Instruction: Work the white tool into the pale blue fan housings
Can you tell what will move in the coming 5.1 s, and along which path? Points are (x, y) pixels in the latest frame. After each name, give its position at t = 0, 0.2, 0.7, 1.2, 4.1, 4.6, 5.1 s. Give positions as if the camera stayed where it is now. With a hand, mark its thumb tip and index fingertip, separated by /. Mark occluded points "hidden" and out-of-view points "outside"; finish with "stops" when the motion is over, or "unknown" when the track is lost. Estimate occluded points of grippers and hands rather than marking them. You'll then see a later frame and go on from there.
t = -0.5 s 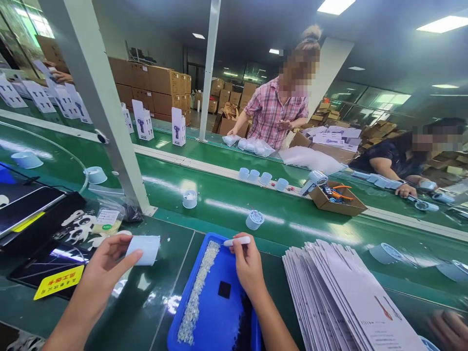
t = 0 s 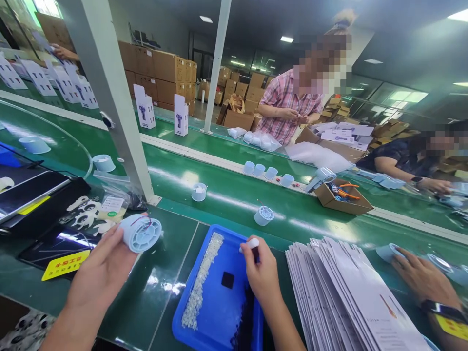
white pen-shaped tool: (251, 244) (267, 281) (262, 280) (257, 271) (234, 259) (262, 271) (242, 242)
pale blue fan housing: (142, 232) (148, 236) (168, 242) (172, 243) (244, 198) (241, 211) (241, 211)
pale blue fan housing: (199, 191) (199, 191) (199, 191) (199, 191) (199, 191) (249, 206) (227, 206)
left hand: (124, 228)/(131, 218) (135, 233)/(138, 219) (154, 236)/(157, 226) (164, 234)/(167, 227) (237, 204)/(221, 192) (251, 215)/(250, 202) (227, 206)/(220, 185)
right hand: (244, 247)/(244, 251) (265, 275)/(263, 274) (258, 279)/(257, 276) (253, 273)/(251, 271) outside (366, 279)/(360, 272) (243, 240)/(240, 241)

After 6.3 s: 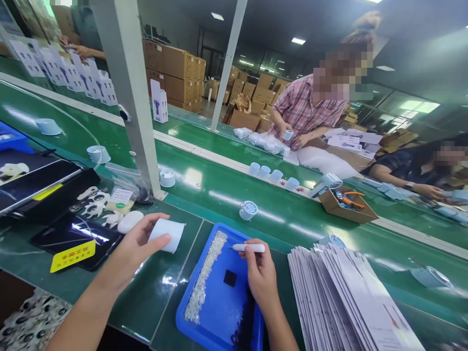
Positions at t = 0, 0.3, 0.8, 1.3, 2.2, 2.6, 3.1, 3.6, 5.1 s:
white pen-shaped tool: (249, 248) (248, 248) (255, 264) (236, 271) (237, 272) (237, 274) (240, 271) (237, 270) (268, 278)
pale blue fan housing: (167, 235) (164, 236) (168, 241) (166, 241) (167, 243) (166, 243) (168, 246) (168, 248) (173, 246)
left hand: (171, 231)/(168, 219) (169, 230)/(165, 218) (174, 237)/(170, 222) (171, 239)/(166, 224) (173, 240)/(168, 226) (173, 240)/(168, 227) (173, 243)/(169, 229) (171, 245)/(167, 230) (172, 244)/(169, 237)
right hand: (248, 248)/(246, 245) (247, 246)/(246, 244) (254, 262)/(253, 258) (235, 271)/(232, 266) (236, 271)/(233, 268) (235, 274)/(232, 274) (237, 268)/(235, 271) (232, 270)/(231, 272) (268, 275)/(266, 278)

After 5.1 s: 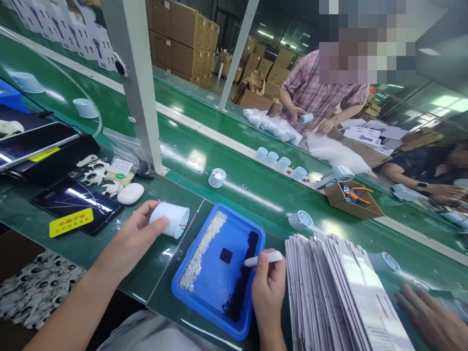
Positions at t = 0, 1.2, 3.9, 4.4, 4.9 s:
white pen-shaped tool: (263, 258) (249, 268) hidden hidden hidden
pale blue fan housing: (170, 219) (195, 229) (230, 182) stops
pale blue fan housing: (217, 177) (217, 177) (217, 177) (217, 177) (272, 203)
yellow badge card: (71, 222) (71, 222) (71, 227) (87, 203) (87, 203)
left hand: (169, 217)/(167, 210) (190, 223)/(194, 221) (75, 235)/(81, 224) (140, 213)/(144, 210) (273, 212)/(284, 199)
right hand: (264, 255)/(261, 257) (250, 271)/(259, 267) unknown

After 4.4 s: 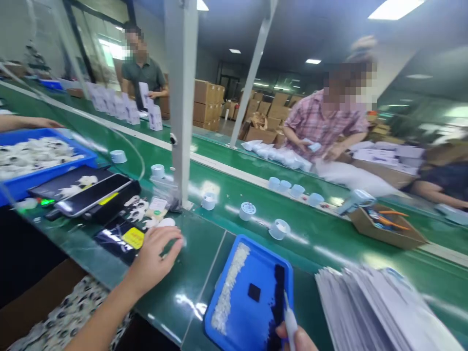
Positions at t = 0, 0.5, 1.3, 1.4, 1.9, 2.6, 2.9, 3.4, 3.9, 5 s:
white pen-shaped tool: hidden hidden (265, 260) (263, 260) (263, 263) (266, 265) (264, 263) (295, 293) (272, 285) (247, 277)
pale blue fan housing: (279, 229) (292, 231) (208, 228) (202, 221) (189, 216) (192, 221) (197, 225) (217, 232) (224, 243) (235, 241)
left hand: (181, 241)/(183, 239) (297, 240)/(305, 226) (204, 215)/(207, 212) (198, 209)/(201, 208) (184, 202)/(187, 199) (185, 209)/(189, 208) (191, 214)/(194, 211) (213, 225)/(216, 218) (226, 233)/(225, 232) (239, 229)/(232, 245)

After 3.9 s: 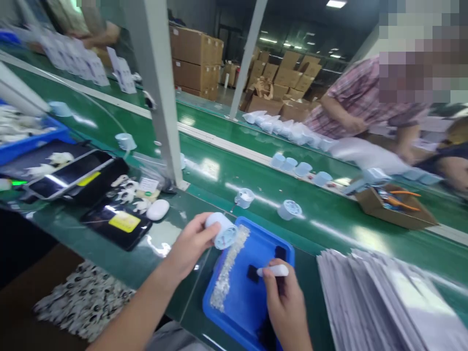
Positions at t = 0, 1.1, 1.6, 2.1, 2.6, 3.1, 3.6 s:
white pen-shaped tool: (273, 271) (247, 270) (261, 262) (274, 255) (285, 249) (271, 240) (276, 251)
pale blue fan housing: (222, 231) (236, 237) hidden (304, 246) (281, 196) stops
pale blue fan housing: (244, 198) (244, 198) (244, 198) (244, 198) (276, 207) (275, 200) (227, 216)
left hand: (223, 221)/(223, 218) (240, 220)/(230, 239) (264, 281)/(263, 343) (300, 240)/(278, 222) (261, 213)/(276, 202) (277, 200)/(272, 200) (230, 208)/(222, 213)
right hand: (270, 271)/(270, 267) (253, 276)/(246, 277) unknown

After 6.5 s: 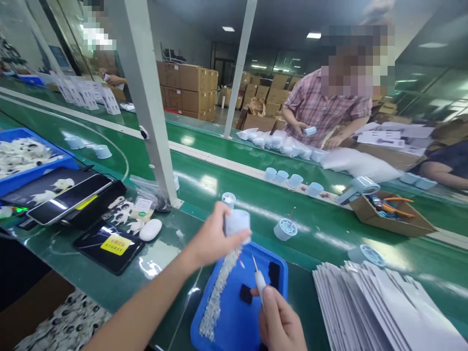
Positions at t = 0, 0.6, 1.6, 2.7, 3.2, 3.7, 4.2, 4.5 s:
white pen-shaped tool: (260, 282) (268, 267) (292, 299) (274, 296) (273, 288) (273, 281) (273, 277) (264, 260)
pale blue fan housing: (237, 224) hidden (249, 213) stops
pale blue fan housing: (228, 200) (241, 203) (203, 235) (227, 249) (239, 294) (231, 207) stops
pale blue fan housing: (175, 182) (175, 182) (175, 182) (175, 182) (175, 182) (175, 182) (198, 184) (211, 185)
left hand: (247, 229)/(233, 216) (245, 216)/(244, 198) (203, 228)/(205, 219) (224, 238)/(226, 243) (236, 255)/(222, 295) (242, 222)/(233, 200) (202, 188)/(200, 182) (212, 191)/(212, 180)
right hand: (266, 289)/(252, 301) (264, 264)/(264, 264) (290, 298)/(287, 291) (272, 297)/(276, 291) (230, 276)/(217, 278) unknown

